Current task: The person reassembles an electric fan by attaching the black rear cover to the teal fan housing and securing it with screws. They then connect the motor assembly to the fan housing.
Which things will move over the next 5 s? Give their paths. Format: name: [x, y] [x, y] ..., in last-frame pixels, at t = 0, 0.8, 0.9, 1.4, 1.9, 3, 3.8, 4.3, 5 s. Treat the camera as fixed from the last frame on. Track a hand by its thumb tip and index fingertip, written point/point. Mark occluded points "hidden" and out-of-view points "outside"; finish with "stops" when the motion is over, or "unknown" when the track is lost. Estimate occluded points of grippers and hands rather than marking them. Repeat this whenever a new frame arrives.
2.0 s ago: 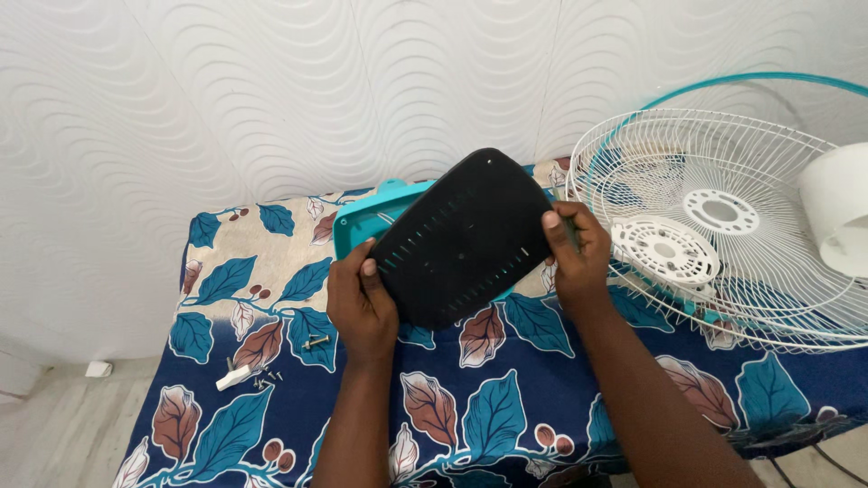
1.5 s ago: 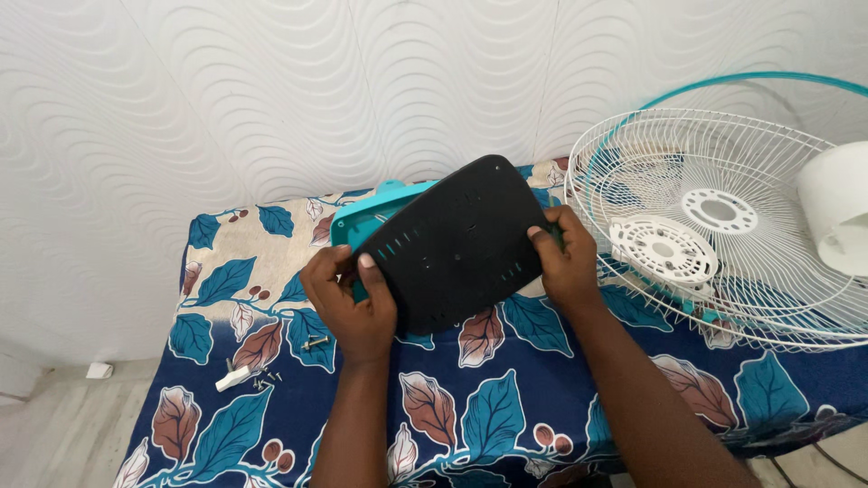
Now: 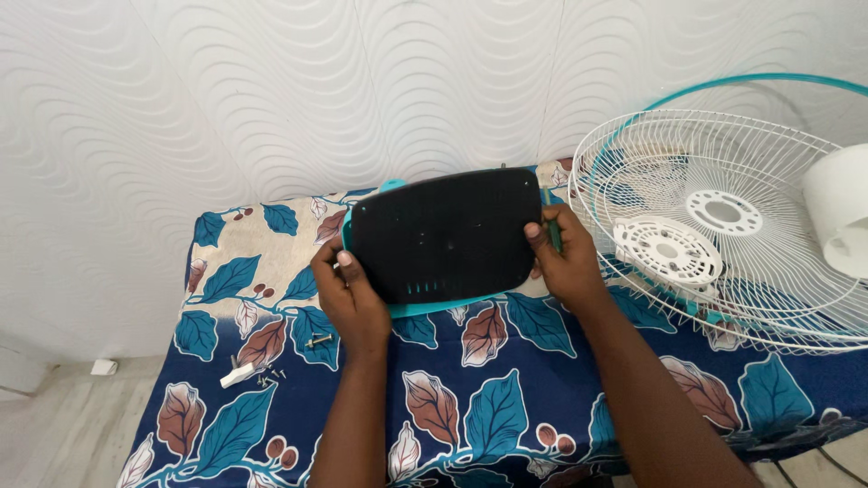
teal fan housing: [393, 188] [393, 188] [393, 188] [393, 188] [393, 188] [415, 187] [419, 187] [415, 192] [416, 197]
green screwdriver: [552, 225] [560, 222] [560, 221] [561, 225] [560, 224] [553, 226] [535, 231] stops
left hand: [344, 252]/[343, 240] [345, 251]/[349, 235] [344, 251]/[349, 234] [350, 249]/[349, 234] [373, 250]/[350, 238] [370, 245]/[358, 233] [361, 245]/[351, 233] [357, 249]/[349, 237] [321, 330]/[299, 322]
right hand: [528, 224]/[529, 224] [530, 220]/[533, 215] [530, 220]/[535, 216] [524, 225]/[538, 222] [526, 225]/[537, 222] [521, 226]/[530, 215] [501, 255]/[522, 214] [494, 254]/[513, 206] [494, 252]/[515, 205]

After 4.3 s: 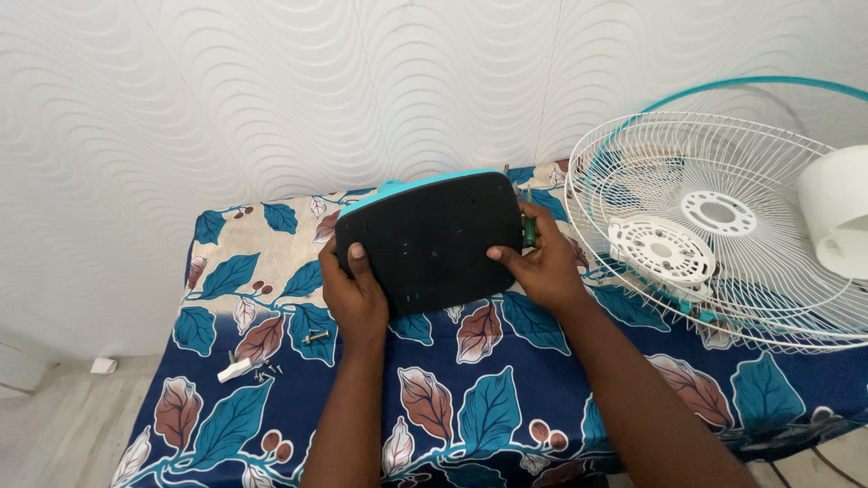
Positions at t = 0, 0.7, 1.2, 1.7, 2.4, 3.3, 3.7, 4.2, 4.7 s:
left hand: [356, 243]/[348, 232] [320, 323]/[298, 314] [324, 325]/[307, 328] [338, 324]/[320, 330] [353, 294]/[343, 290] [357, 222]/[340, 221] [353, 222]/[334, 225] [344, 227]/[338, 214] [350, 221]/[342, 223]

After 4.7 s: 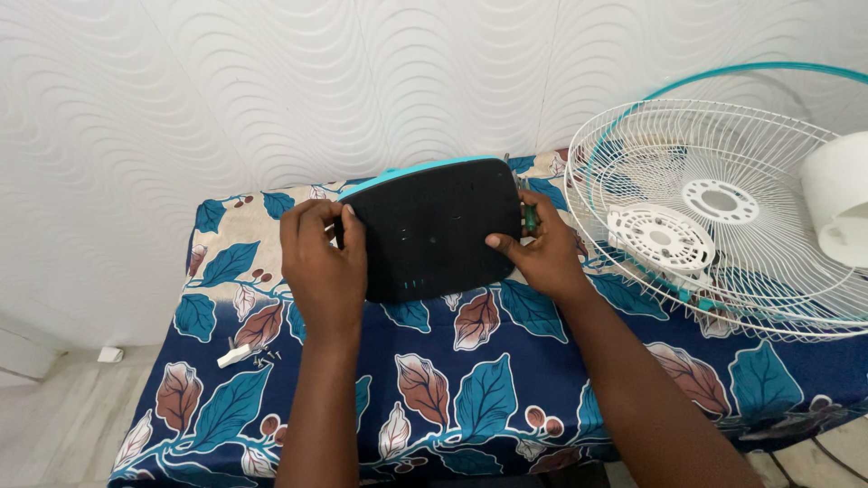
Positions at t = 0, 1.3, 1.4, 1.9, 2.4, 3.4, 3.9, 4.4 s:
green screwdriver: [530, 217] [528, 216] [529, 216] [529, 215] [528, 216] [410, 236] [308, 254] [320, 245]
left hand: [347, 209]/[340, 210] [347, 211]/[336, 214] [348, 214]/[338, 211] [347, 209]/[341, 202] [344, 214]/[338, 204] [409, 256]/[393, 237] [312, 266]/[296, 256] [323, 253]/[306, 245]
right hand: [487, 239]/[509, 193] [487, 241]/[507, 193] [487, 239]/[508, 192] [489, 241]/[509, 195] [487, 237]/[513, 189] [507, 216]/[542, 171] [482, 221]/[510, 186] [482, 225]/[508, 191]

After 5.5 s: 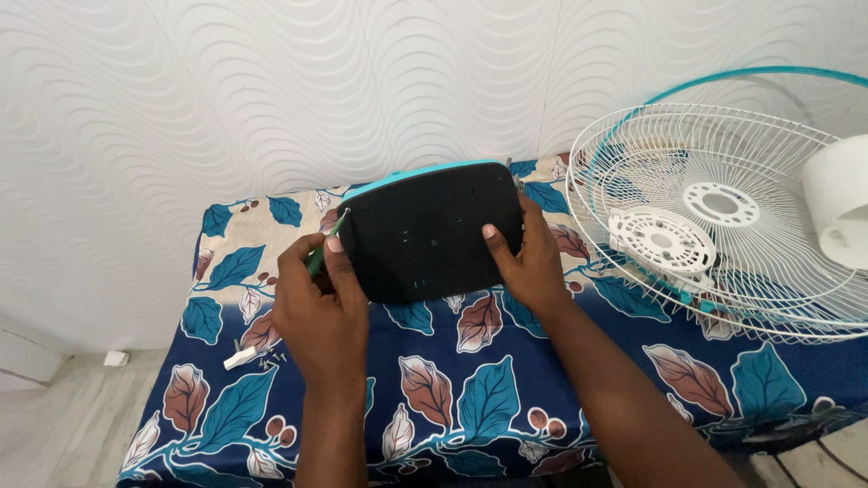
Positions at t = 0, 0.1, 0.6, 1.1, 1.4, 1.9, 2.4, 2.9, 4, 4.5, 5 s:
green screwdriver: [325, 241] [326, 242] [336, 230] [330, 243] [330, 239] [330, 239] [328, 236] [329, 221] stops
left hand: [334, 240]/[322, 240] [337, 243]/[328, 244] [337, 244]/[331, 226] [335, 243]/[325, 239] [331, 236]/[327, 236] [328, 236]/[325, 236] [326, 228]/[324, 234] [315, 213]/[336, 248] [328, 225]/[320, 237] stops
right hand: [485, 227]/[509, 192] [485, 228]/[509, 193] [481, 231]/[505, 191] [482, 231]/[506, 192] [482, 232]/[505, 193] [483, 231]/[500, 195] [484, 231]/[504, 196] [483, 234]/[496, 198] [482, 236]/[488, 195] stops

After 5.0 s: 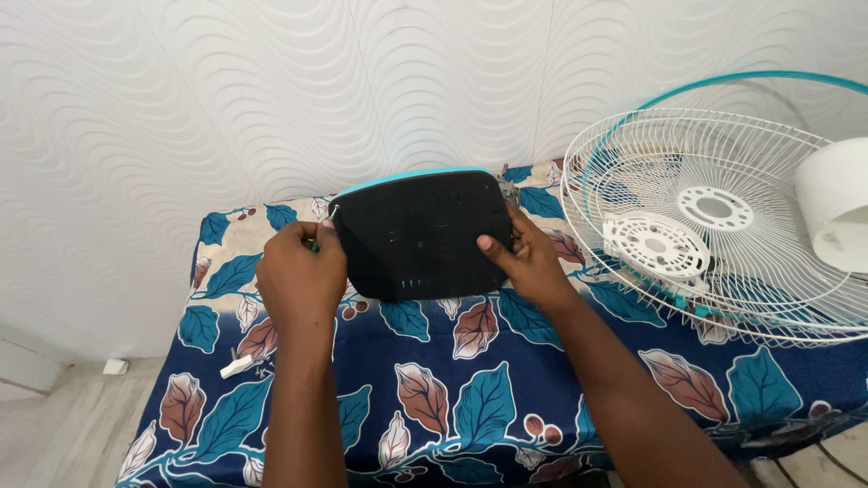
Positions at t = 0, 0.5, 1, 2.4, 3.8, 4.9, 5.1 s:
green screwdriver: [323, 230] [325, 221] [327, 219] [268, 339] [349, 290] [348, 285] [355, 284]
left hand: [325, 223]/[321, 237] [327, 225]/[319, 239] [326, 222]/[316, 237] [282, 365]/[274, 361] [367, 295]/[362, 288] stops

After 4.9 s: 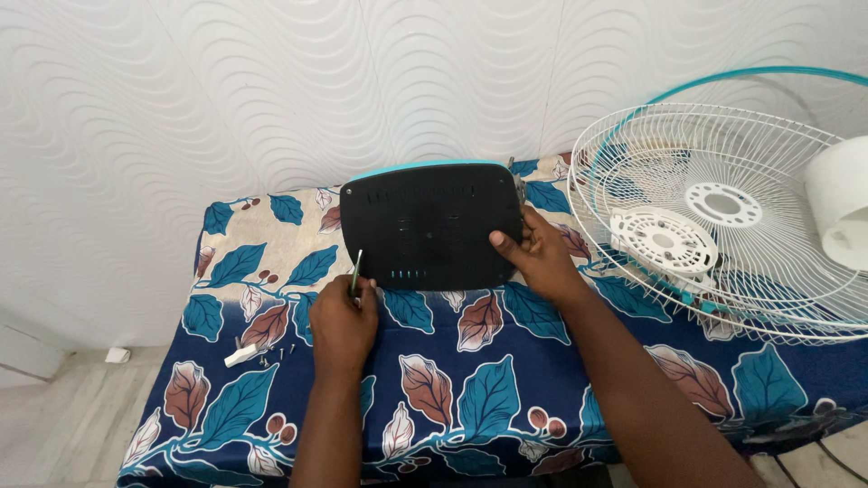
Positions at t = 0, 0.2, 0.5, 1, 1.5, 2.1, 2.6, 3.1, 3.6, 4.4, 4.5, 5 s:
green screwdriver: [355, 278] [362, 277] [351, 279] [359, 315] [361, 313] [363, 318] [356, 316] [359, 315] [360, 310] [365, 297] stops
left hand: [371, 282]/[361, 287] [371, 286]/[363, 282] [356, 281]/[356, 282] [364, 319]/[355, 310] [360, 316]/[355, 314] [365, 319]/[358, 310] [357, 317]/[354, 306] [364, 313]/[362, 300] [365, 305]/[364, 296] [360, 309]/[359, 301] [359, 313]/[361, 303] [355, 295]/[362, 308]

